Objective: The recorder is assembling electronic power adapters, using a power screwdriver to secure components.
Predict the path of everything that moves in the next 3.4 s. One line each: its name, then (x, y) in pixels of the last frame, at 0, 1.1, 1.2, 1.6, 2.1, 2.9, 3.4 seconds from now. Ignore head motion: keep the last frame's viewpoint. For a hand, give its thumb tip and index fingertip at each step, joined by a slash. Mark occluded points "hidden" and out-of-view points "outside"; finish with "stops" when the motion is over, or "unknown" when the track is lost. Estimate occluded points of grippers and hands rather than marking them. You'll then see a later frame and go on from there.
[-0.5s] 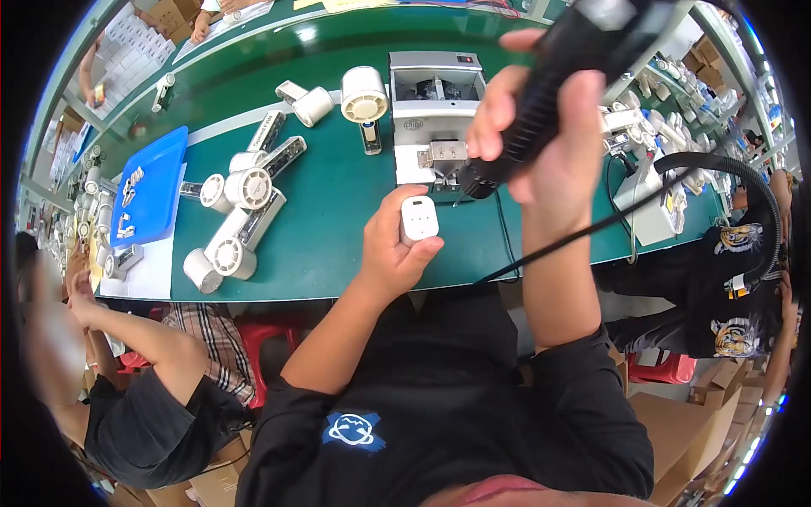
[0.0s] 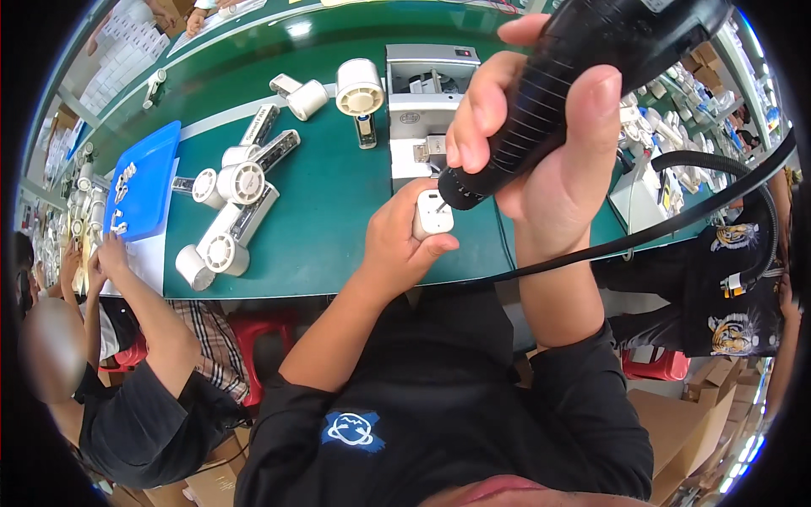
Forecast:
black electric screwdriver: (573, 79) (512, 54) (504, 65) (560, 73) (590, 107) (585, 98) (532, 30)
white handheld fan body with square end cap: (433, 215) (415, 213) (417, 214) (419, 215) (427, 216) (426, 216) (367, 157)
left hand: (467, 244)/(433, 181) (443, 243)/(415, 187) (444, 244)/(415, 187) (451, 248)/(418, 188) (460, 254)/(427, 188) (460, 250)/(426, 187) (398, 190)/(360, 138)
right hand: (656, 90)/(495, 21) (493, 58)/(475, 35) (480, 73)/(468, 51) (610, 72)/(507, 28) (726, 198)/(524, 10) (679, 152)/(507, 23) (489, 128)/(494, 99)

